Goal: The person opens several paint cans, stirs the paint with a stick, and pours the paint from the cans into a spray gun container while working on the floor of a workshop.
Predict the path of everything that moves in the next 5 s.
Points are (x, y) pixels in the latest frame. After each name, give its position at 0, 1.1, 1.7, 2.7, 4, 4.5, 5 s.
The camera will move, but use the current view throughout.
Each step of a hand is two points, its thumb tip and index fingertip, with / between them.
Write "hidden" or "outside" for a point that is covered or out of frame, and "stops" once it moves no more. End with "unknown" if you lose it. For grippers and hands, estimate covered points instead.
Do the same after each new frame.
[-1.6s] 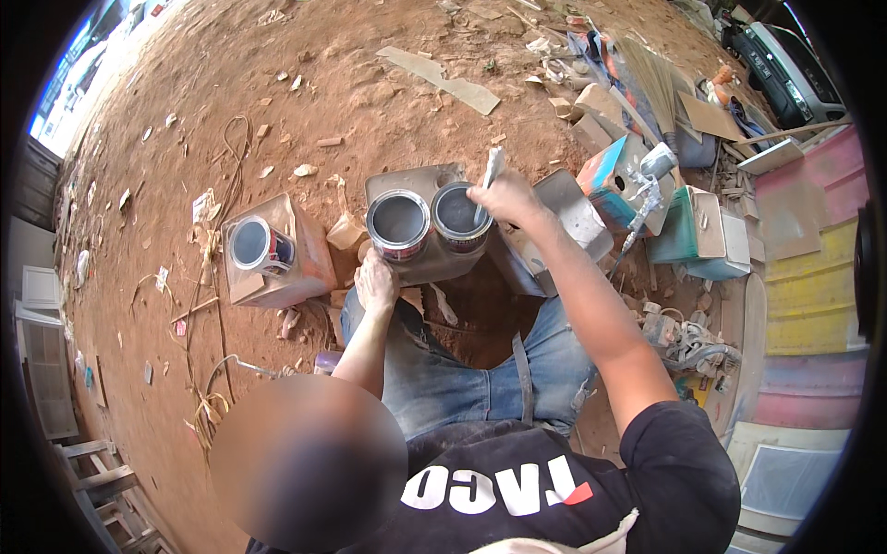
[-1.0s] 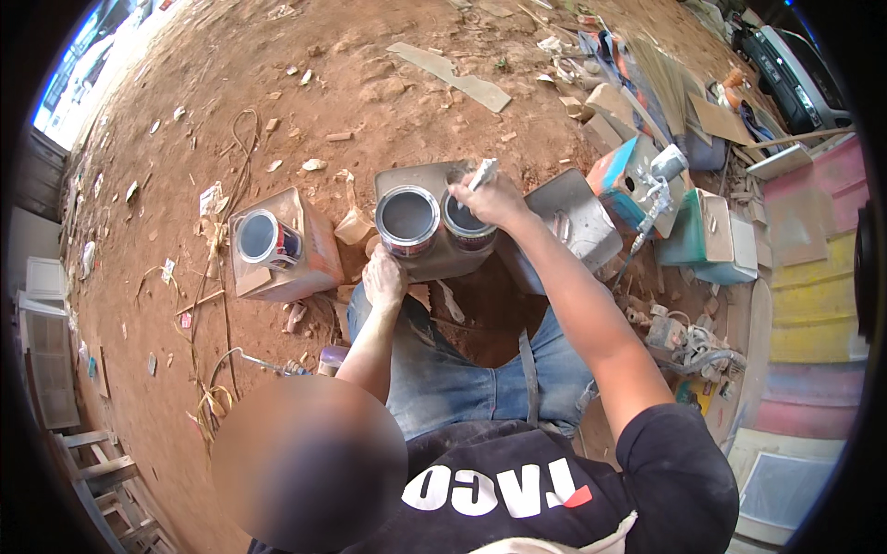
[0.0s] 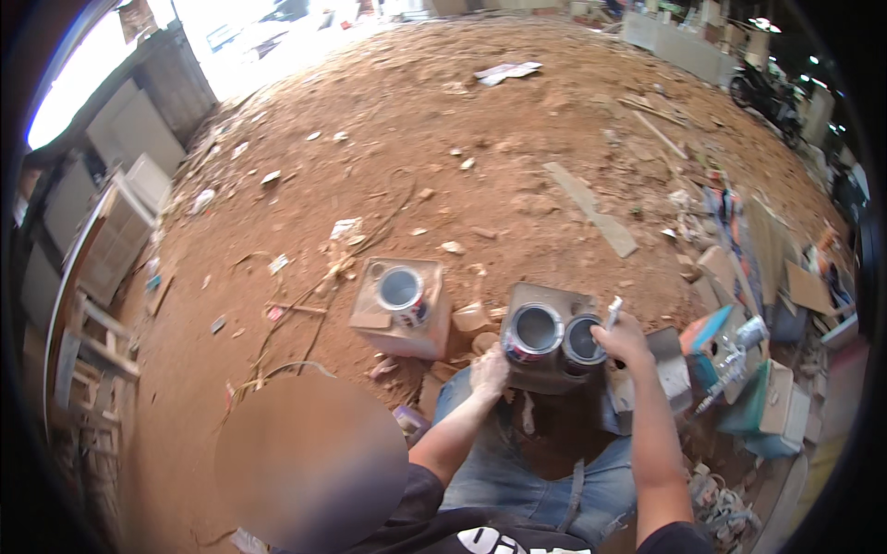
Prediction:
right hand: (590, 327)/(600, 332) (583, 324)/(598, 331) (582, 312)/(592, 320) (584, 311)/(595, 318) (594, 311)/(604, 316) (578, 314)/(589, 322) (583, 310)/(599, 320)

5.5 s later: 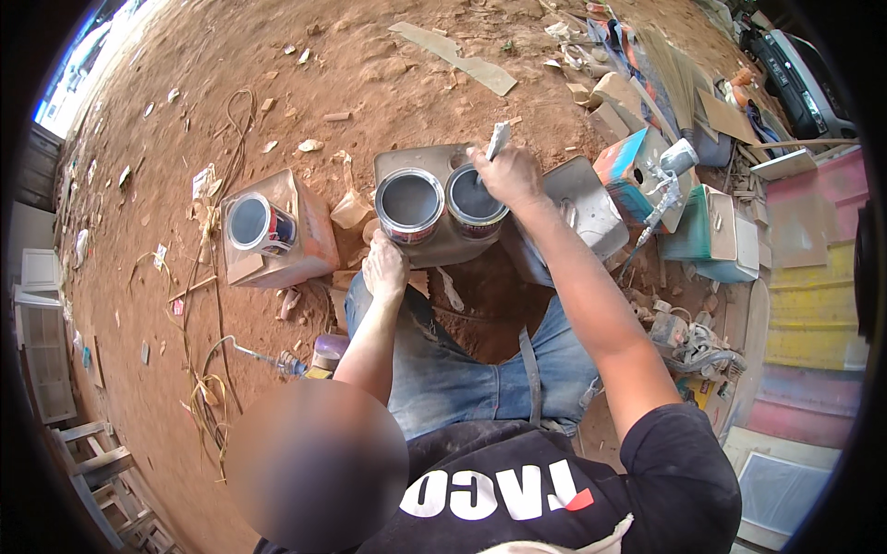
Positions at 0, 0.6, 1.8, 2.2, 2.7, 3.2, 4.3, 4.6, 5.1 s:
right hand: (471, 155)/(494, 164) (468, 162)/(491, 171) (478, 152)/(499, 161) (474, 162)/(489, 166) (470, 174)/(479, 174) (476, 167)/(488, 171) (470, 165)/(485, 168) (468, 162)/(491, 165) (466, 157)/(492, 166)

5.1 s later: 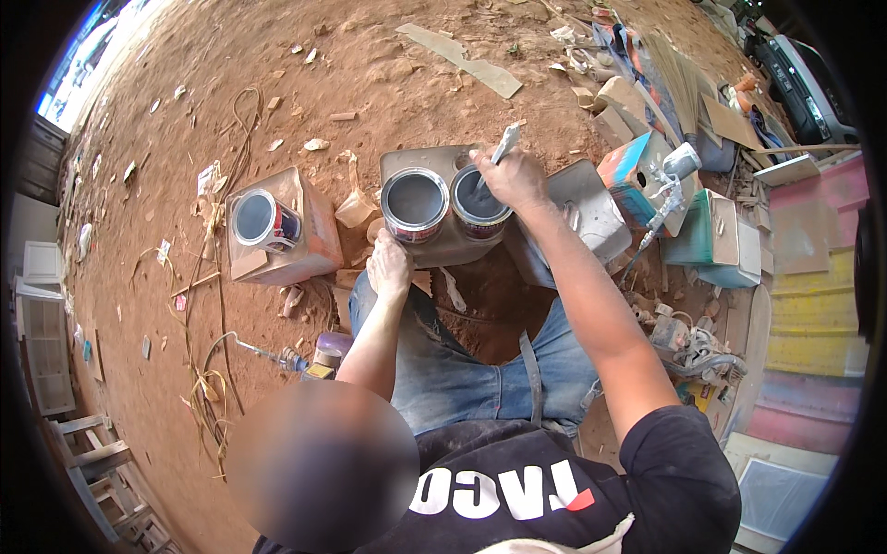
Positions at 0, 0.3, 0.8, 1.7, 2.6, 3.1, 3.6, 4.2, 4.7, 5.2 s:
paint-coated stirring stick: (499, 152) (513, 157) (481, 142) (473, 152) (492, 144) (485, 153) (484, 151) (485, 150) (484, 156) (504, 146)
open red-labelled can of grey paint: (414, 205) (414, 205) (414, 203) (391, 197) (421, 185) (421, 184) (401, 178) (400, 192) stops
left hand: (392, 239)/(388, 233) (391, 240)/(375, 219) (441, 240)/(383, 191) (414, 232)/(356, 181) (416, 221)/(397, 148) (414, 221)/(398, 145) (423, 215)/(371, 159) (429, 215)/(367, 185) (418, 264)/(376, 244) (417, 259)/(388, 248)
right hand: (471, 157)/(496, 167) (485, 164)/(516, 173) (475, 234)/(474, 163) (457, 173)/(492, 135) (477, 146)/(487, 146) (468, 167)/(478, 169) (471, 165)/(482, 165) (469, 153)/(480, 157) (464, 160)/(476, 176) (487, 142)/(500, 143)

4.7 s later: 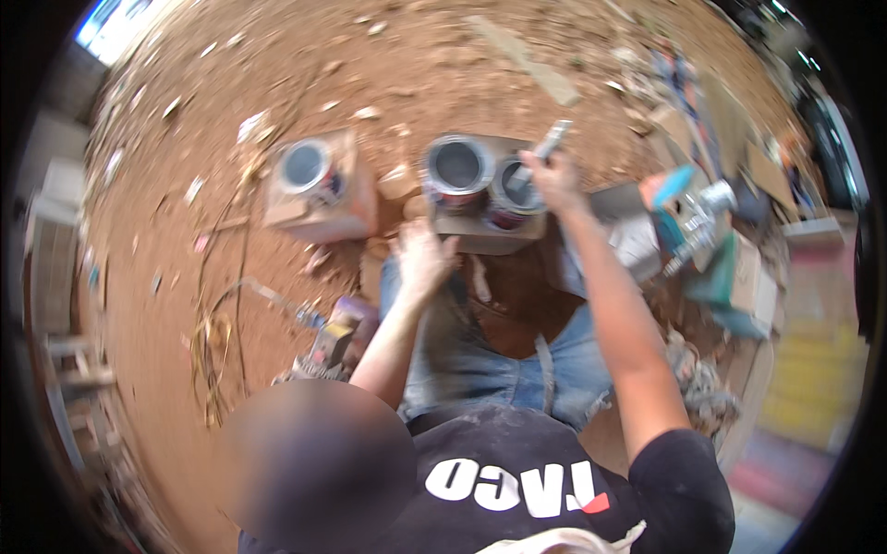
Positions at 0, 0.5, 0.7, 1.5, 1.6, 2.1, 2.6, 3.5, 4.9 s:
paint-coated stirring stick: (541, 152) (558, 148) (544, 142) (540, 155) (548, 147) (531, 150) (539, 156) (538, 155) (543, 143)
left hand: (455, 244)/(417, 217) (456, 239)/(429, 223) (451, 247)/(422, 227) (467, 234)/(422, 202) (467, 234)/(422, 202) (465, 238)/(425, 204) (473, 232)/(424, 206) (473, 235)/(425, 206) (466, 236)/(421, 203)
right hand: (522, 152)/(529, 170) (544, 140)/(556, 144) (531, 140)/(538, 145) (527, 154)/(541, 160) (535, 146)/(547, 153) (519, 150)/(523, 155) (527, 156)/(537, 159) (526, 151)/(526, 153) (526, 146)/(536, 152)

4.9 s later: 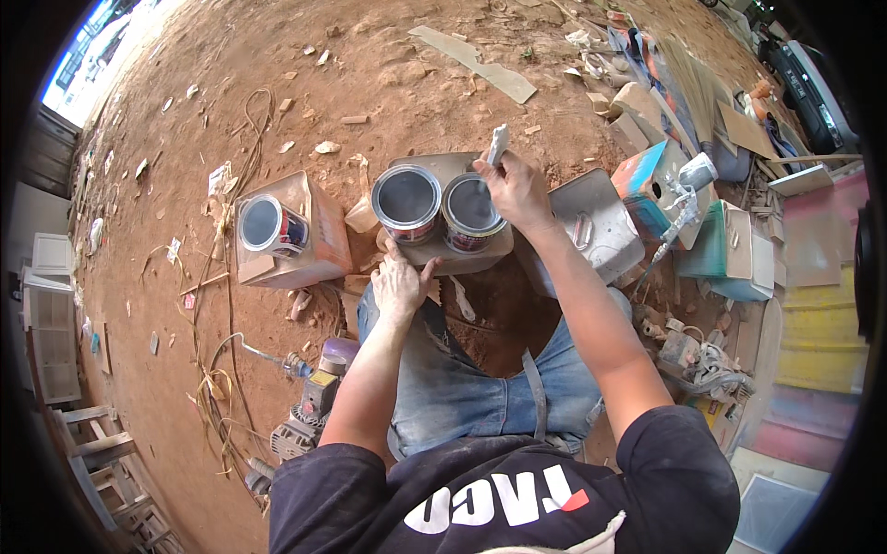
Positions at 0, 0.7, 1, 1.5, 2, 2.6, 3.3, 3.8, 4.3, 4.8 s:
paint-coated stirring stick: (495, 155) (489, 164) (486, 166) (496, 155) (498, 161) (504, 173) (523, 165) (511, 167) (487, 178) (505, 161)
left hand: (436, 262)/(385, 237) (439, 261)/(385, 239) (436, 261)/(386, 236) (437, 261)/(386, 236) (437, 260)/(386, 233) (373, 299)/(357, 293) (311, 379)/(316, 381) (309, 389)/(308, 385) (295, 384)/(295, 356) (295, 383)/(307, 367)
right hand: (475, 163)/(489, 166) (471, 170)/(488, 173) (468, 168)/(488, 168) (472, 157)/(493, 163) (476, 155)/(493, 164) (473, 173)/(495, 181) (494, 163)/(512, 168) (481, 175)/(503, 187) (476, 186)/(488, 188) (487, 172)/(491, 182)

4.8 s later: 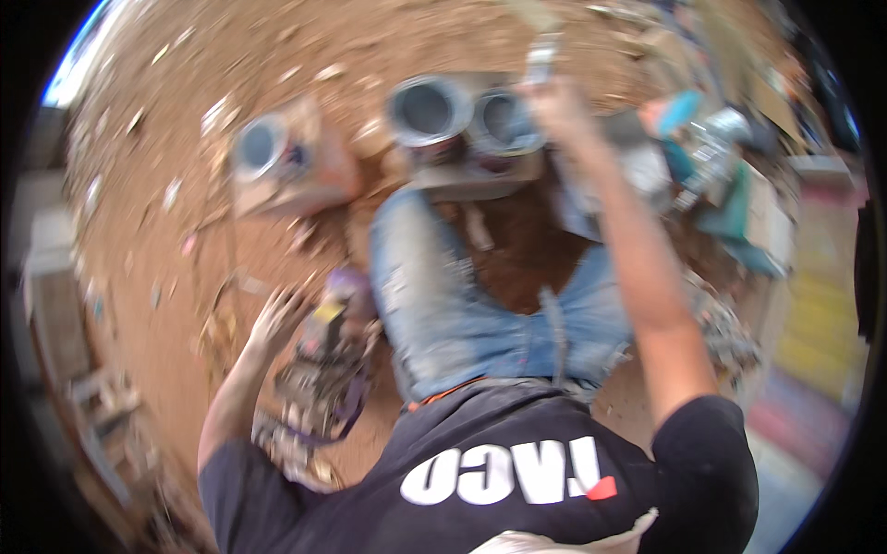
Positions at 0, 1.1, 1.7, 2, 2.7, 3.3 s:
paint-coated stirring stick: (535, 80) (505, 73) (498, 69) (498, 69) hidden hidden
left hand: (297, 318)/(310, 300) (310, 343)/(296, 351) (298, 340)/(286, 350) (287, 344)/(279, 345) unknown
right hand: (514, 89)/(518, 101) (495, 89)/(506, 88) (693, 157)/(700, 169) (705, 171)/(706, 175) unknown

